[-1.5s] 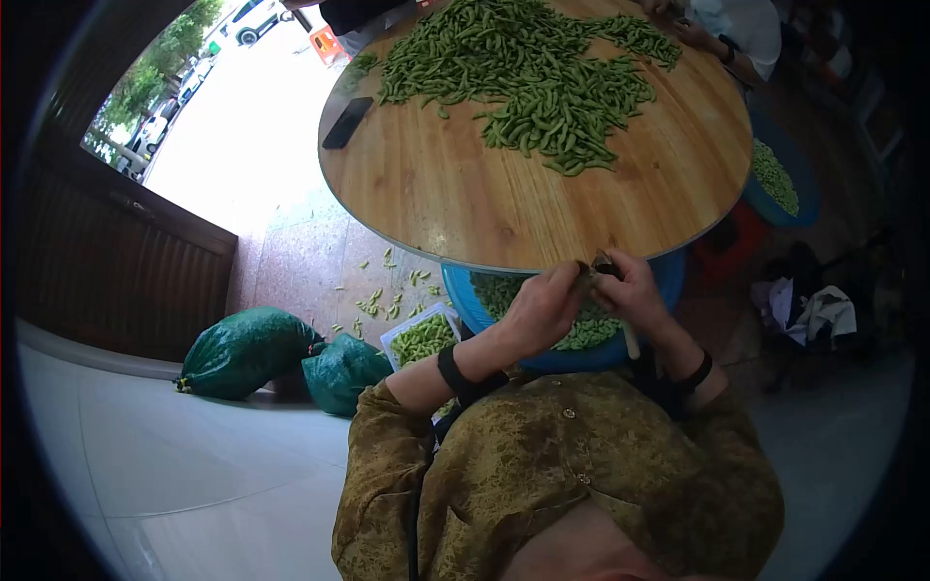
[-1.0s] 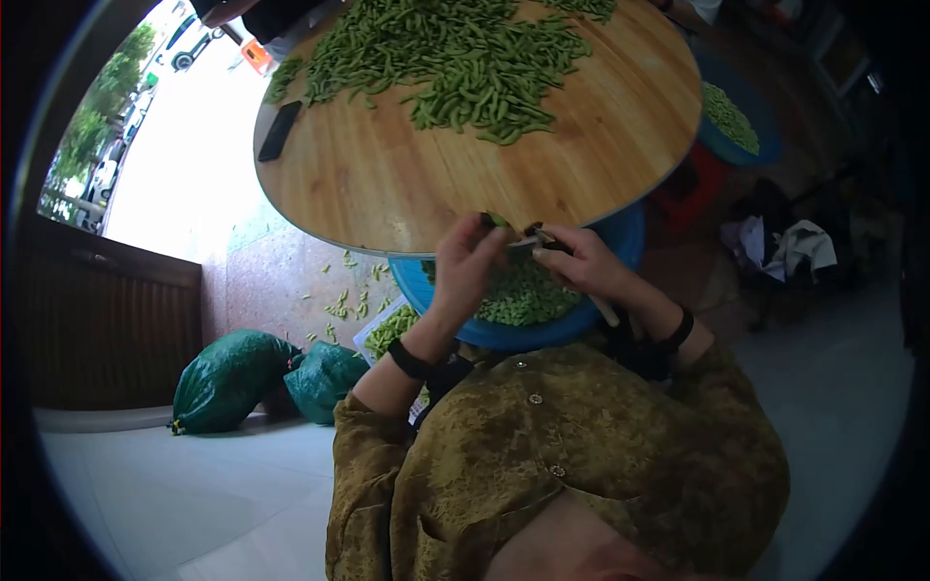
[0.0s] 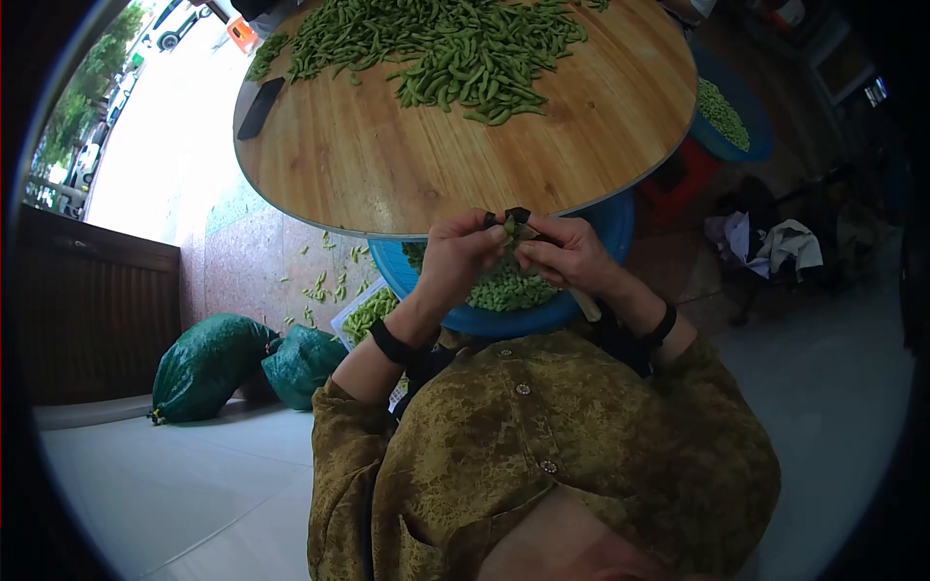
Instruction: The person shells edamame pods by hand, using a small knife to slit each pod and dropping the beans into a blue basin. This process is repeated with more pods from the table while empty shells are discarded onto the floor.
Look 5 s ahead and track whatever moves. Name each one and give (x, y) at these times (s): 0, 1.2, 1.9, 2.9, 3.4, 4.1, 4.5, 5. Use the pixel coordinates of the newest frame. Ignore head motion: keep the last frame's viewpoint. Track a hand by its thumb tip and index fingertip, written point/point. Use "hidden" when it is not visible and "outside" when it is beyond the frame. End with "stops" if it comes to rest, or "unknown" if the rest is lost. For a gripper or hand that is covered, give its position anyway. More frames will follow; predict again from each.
small knife with pale handle: (565, 280) (554, 284) (569, 236) (570, 214) (567, 219) (560, 223) (578, 238) (581, 198)
green edamame pod: hidden hidden (513, 163) (496, 157) (501, 156) (504, 203) (497, 207) hidden
left hand: (497, 227)/(504, 224) (467, 125)/(476, 117) (501, 168)/(504, 176) (489, 168)/(469, 167) (493, 146)/(493, 169) (503, 205)/(508, 198) (487, 225)/(481, 210) (427, 100)/(422, 92)
right hand: (529, 243)/(505, 222) (528, 245)/(522, 249) (536, 186)/(513, 180) (528, 163)/(497, 156) (527, 174)/(510, 174) (534, 220)/(510, 204) (536, 216)/(507, 196) (501, 91)/(509, 89)

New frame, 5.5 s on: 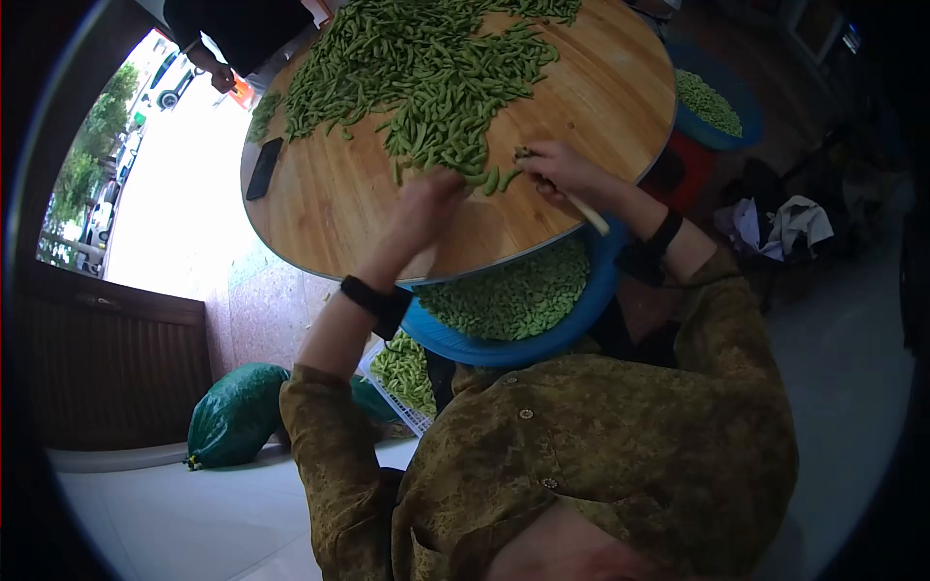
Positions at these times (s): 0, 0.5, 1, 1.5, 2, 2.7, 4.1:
small knife with pale handle: (567, 195) (563, 222) (547, 234) (541, 248) (540, 253) (549, 266) (542, 260)
green edamame pod: hidden (502, 175) (480, 189) (472, 199) (469, 208) (477, 215) (487, 230)
left hand: (459, 188)/(455, 178) (502, 172)/(483, 168) (480, 205)/(473, 201) (472, 216)/(473, 205) (463, 221)/(465, 210) (474, 232)/(456, 231) (477, 232)/(496, 230)
right hand: (520, 163)/(529, 173) (524, 186)/(527, 199) (508, 198)/(486, 197) (504, 216)/(479, 211) (501, 221)/(480, 218) (511, 230)/(483, 223) (511, 255)/(490, 238)

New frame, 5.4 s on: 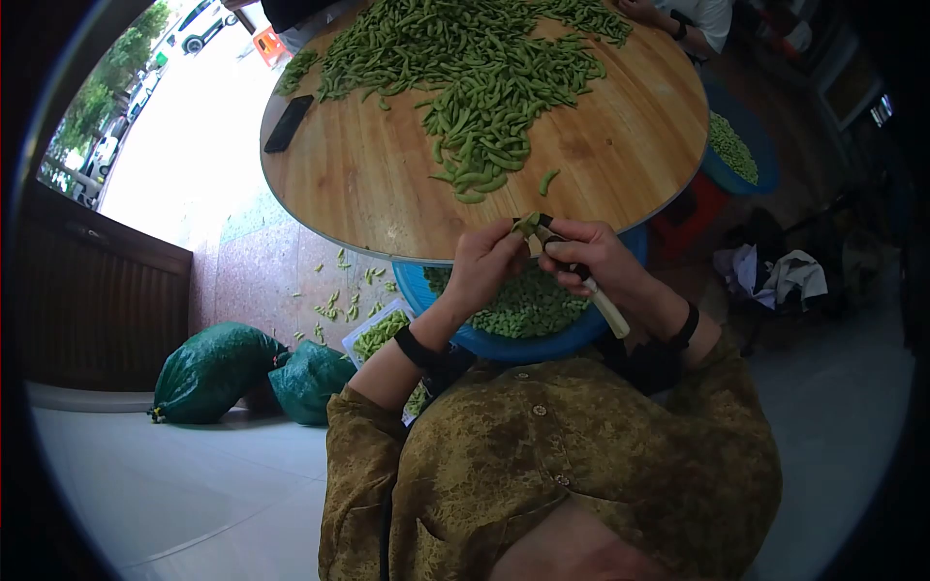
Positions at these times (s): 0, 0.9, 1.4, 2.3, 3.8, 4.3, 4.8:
small knife with pale handle: (584, 282) (583, 294) (576, 258) (567, 267) (539, 245) (556, 256) (601, 254)
green edamame pod: (525, 227) (511, 242) hidden hidden hidden hidden hidden
green edamame pod: (468, 198) (468, 198) (483, 202) (510, 210) (519, 238) hidden hidden
left hand: (519, 234)/(525, 246) (504, 258)/(500, 249) (472, 203)/(471, 190) (499, 219)/(506, 223) (512, 241)/(516, 254) (447, 264)/(447, 253) (537, 188)/(530, 181)
right hand: (553, 246)/(536, 243) (544, 272)/(525, 262) (540, 222)/(543, 230) (533, 234)/(510, 222) (526, 249)/(531, 227) (544, 275)/(548, 264) (579, 206)/(577, 219)

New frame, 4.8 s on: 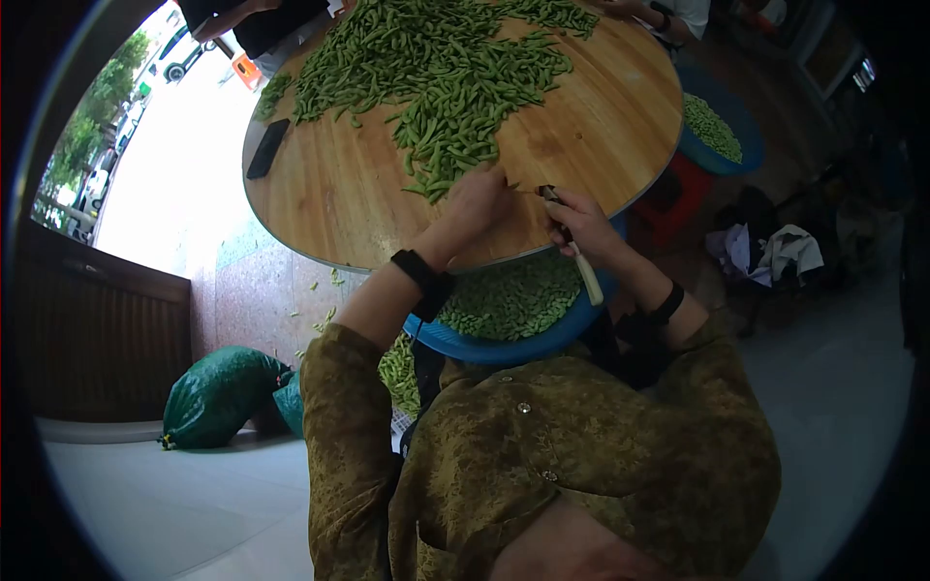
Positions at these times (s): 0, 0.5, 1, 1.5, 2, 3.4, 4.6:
small knife with pale handle: (574, 250) (552, 264) (544, 268) (547, 270) (542, 274) (537, 269) (537, 281)
green edamame pod: (505, 193) (491, 206) (487, 205) (486, 213) (480, 210) (470, 224) (475, 238)
left hand: (507, 190)/(499, 184) (484, 213)/(488, 218) (476, 211)/(483, 207) (463, 211)/(477, 210) (470, 225)/(474, 229) (476, 234)/(480, 224) (466, 235)/(471, 239)
right hand: (548, 205)/(547, 217) (520, 224)/(505, 225) (510, 228)/(496, 228) (516, 224)/(496, 226) (511, 228)/(498, 232) (500, 244)/(496, 241) (501, 250)/(474, 240)

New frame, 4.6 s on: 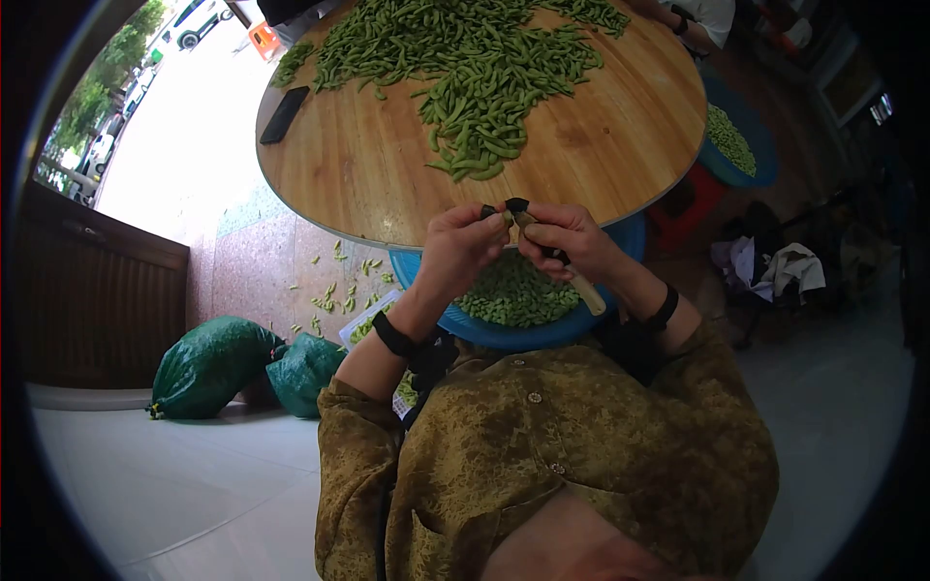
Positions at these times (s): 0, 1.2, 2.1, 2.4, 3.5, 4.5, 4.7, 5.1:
small knife with pale handle: (565, 267) (568, 241) (569, 254) (566, 257) (562, 269) (549, 219) (541, 225) (548, 229)
green edamame pod: hidden (500, 167) (517, 189) (515, 196) (511, 199) (519, 222) (515, 226) (520, 234)
left hand: (497, 215)/(501, 219) (498, 172)/(490, 167) (508, 202)/(505, 200) (505, 209)/(505, 197) (510, 211)/(502, 209) (517, 230)/(516, 241) (517, 238)/(513, 248) (521, 243)/(515, 250)
right hand: (533, 232)/(504, 220) (544, 192)/(531, 194) (540, 207)/(527, 209) (539, 216)/(529, 216) (537, 212)/(519, 210) (531, 227)/(538, 209) (528, 230)/(532, 210) (527, 235)/(537, 217)

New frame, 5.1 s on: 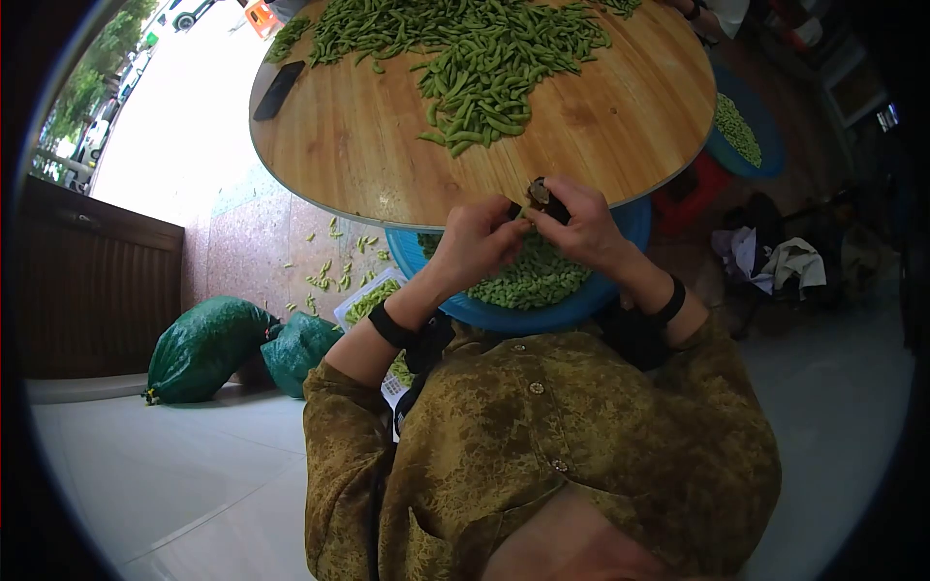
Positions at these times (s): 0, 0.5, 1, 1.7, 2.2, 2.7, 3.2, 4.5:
small knife with pale handle: (554, 209) (541, 216) (543, 219) (566, 251) (567, 255) (524, 220) (580, 232) (565, 241)
green edamame pod: (523, 214) (521, 225) (517, 230) (511, 192) (510, 193) (502, 210) hidden hidden
left hand: (524, 223)/(518, 231) (520, 241)/(512, 243) (511, 242)/(505, 236) (498, 200)/(505, 204) (499, 198)/(504, 201) (496, 201)/(501, 200) (383, 229)/(379, 221) (499, 180)/(506, 177)
right hand: (531, 215)/(542, 197) (532, 225)/(535, 207) (535, 227)/(533, 210) (531, 212)/(513, 211) (534, 219)/(515, 220) (525, 224)/(515, 207) (549, 192)/(534, 187) (535, 197)/(520, 200)

